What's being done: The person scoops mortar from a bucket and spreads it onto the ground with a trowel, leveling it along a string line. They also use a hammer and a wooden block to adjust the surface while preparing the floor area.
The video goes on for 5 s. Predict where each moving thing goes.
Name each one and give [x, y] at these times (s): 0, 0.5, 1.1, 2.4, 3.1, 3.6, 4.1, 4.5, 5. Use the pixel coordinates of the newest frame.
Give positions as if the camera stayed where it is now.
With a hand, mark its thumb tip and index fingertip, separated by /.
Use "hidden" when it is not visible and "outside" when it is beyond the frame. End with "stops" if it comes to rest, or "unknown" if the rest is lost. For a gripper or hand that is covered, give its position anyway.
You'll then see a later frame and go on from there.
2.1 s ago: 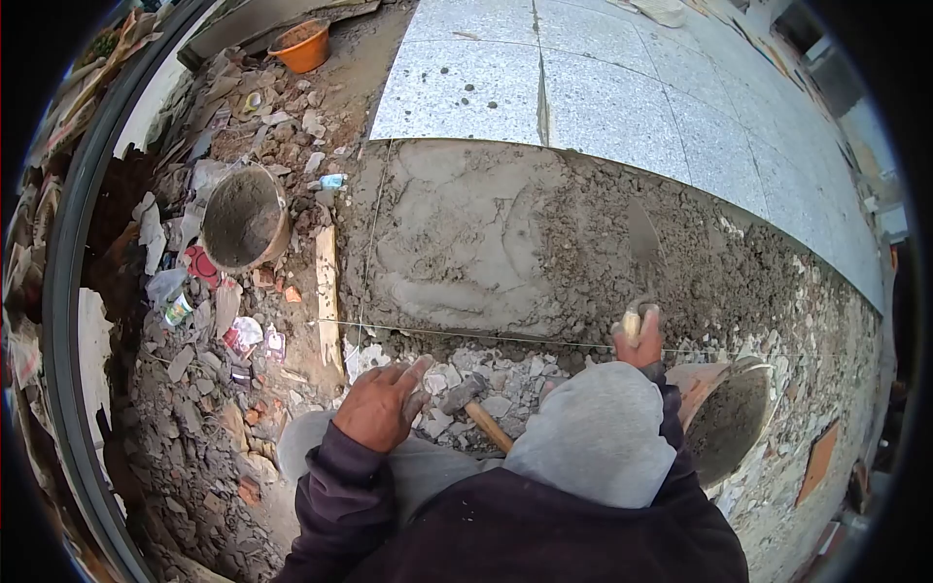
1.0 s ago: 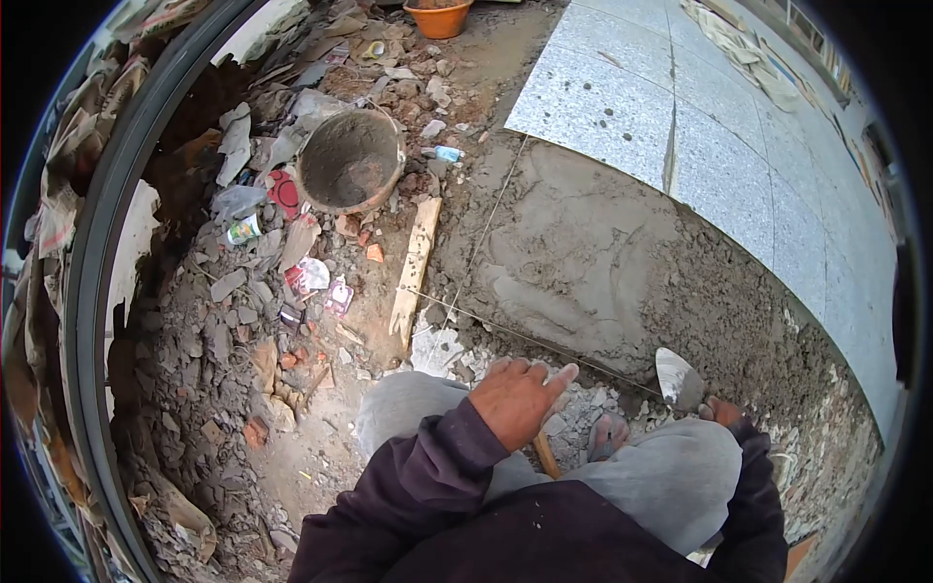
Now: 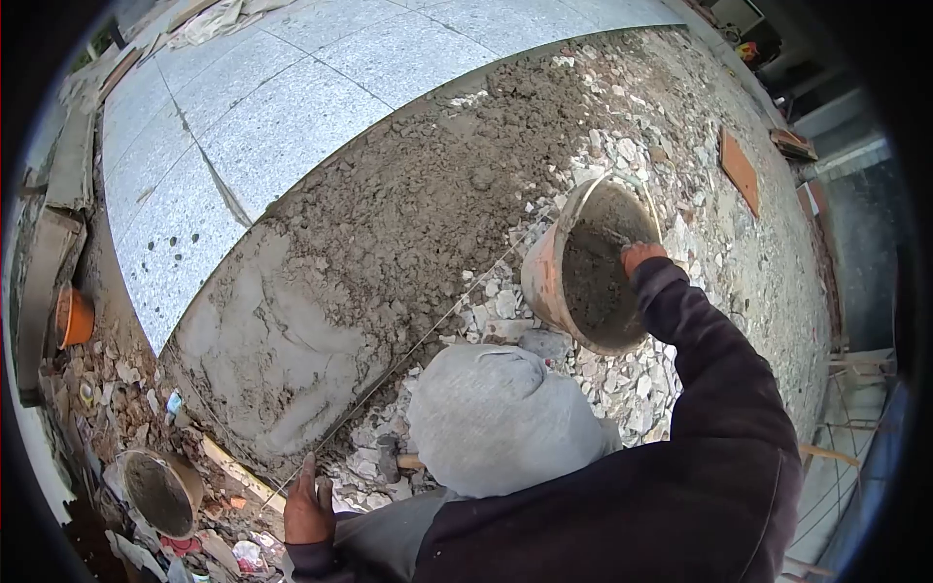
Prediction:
steel trowel with wooden handle: [612, 239] [600, 238] hidden [591, 305] [349, 334] [207, 438] [180, 399] [167, 422] [168, 390]
left hand: [327, 485]/[307, 459] [327, 471]/[307, 447] [323, 493]/[300, 472] [370, 526]/[353, 496] [322, 582]/[285, 563] outside outside outside outside
right hand: [628, 258]/[630, 261] [623, 251]/[624, 254] [573, 329]/[568, 321] [577, 330]/[575, 324] [339, 344]/[355, 333] [194, 441]/[199, 437] [181, 388]/[182, 403] [179, 419]/[183, 410] [168, 388]/[179, 378]

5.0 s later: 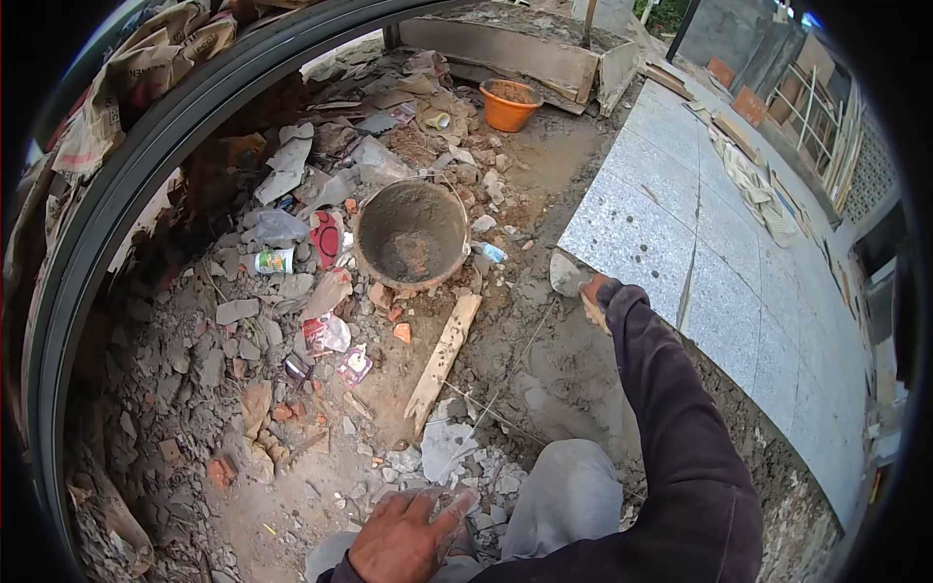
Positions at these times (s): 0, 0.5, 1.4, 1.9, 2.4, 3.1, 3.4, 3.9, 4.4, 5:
steel trowel with wooden handle: [574, 281] [596, 296] outside [725, 572] [711, 579] outside [718, 578] [615, 394] [542, 373] [560, 319]
left hand: [449, 535]/[458, 501] [472, 529]/[485, 489] [637, 460]/[650, 443] [650, 471]/[658, 456] [703, 572]/[710, 547] [698, 553]/[700, 531] [638, 449]/[647, 418] [459, 483]/[444, 446] [406, 501]/[391, 467] [446, 461]/[444, 437]
right hand: [582, 285]/[587, 295] [610, 303]/[608, 316] outside [716, 582]/outside outside outside outside [618, 407]/[620, 408] [546, 356]/[536, 364] [570, 333]/[579, 334]

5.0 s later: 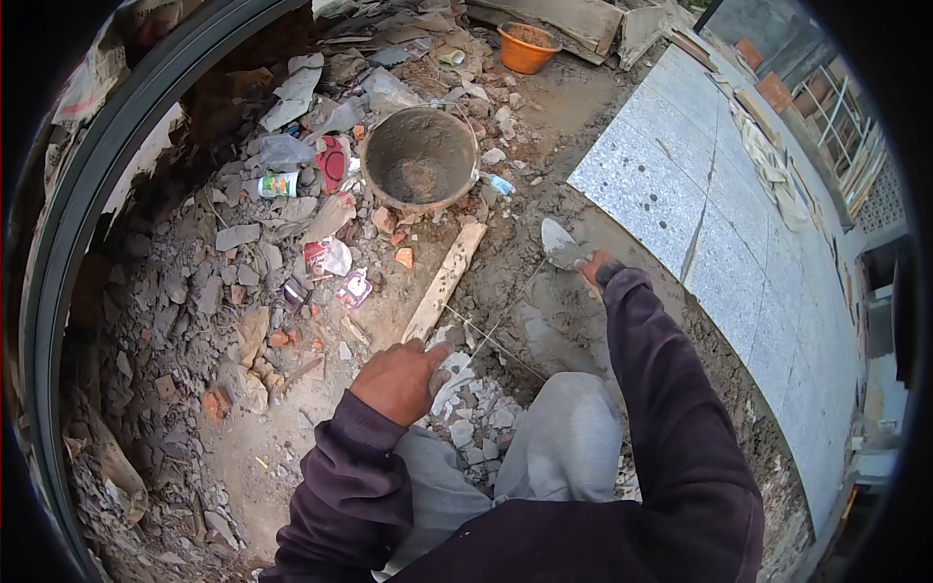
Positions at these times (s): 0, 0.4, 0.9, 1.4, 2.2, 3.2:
steel trowel with wooden handle: [566, 251] [648, 340] [701, 551] [690, 548] [685, 542] [546, 299]
left hand: [445, 375]/[443, 350] [474, 371]/[481, 340] [522, 335]/[518, 314] [542, 333]/[543, 318] [570, 349]/[570, 330] [435, 369]/[424, 344]
right hand: [576, 266]/[584, 269] [669, 384]/[678, 368] [702, 564]/[699, 565] [682, 560]/[678, 561] [679, 573]/[678, 571] [536, 292]/[541, 294]

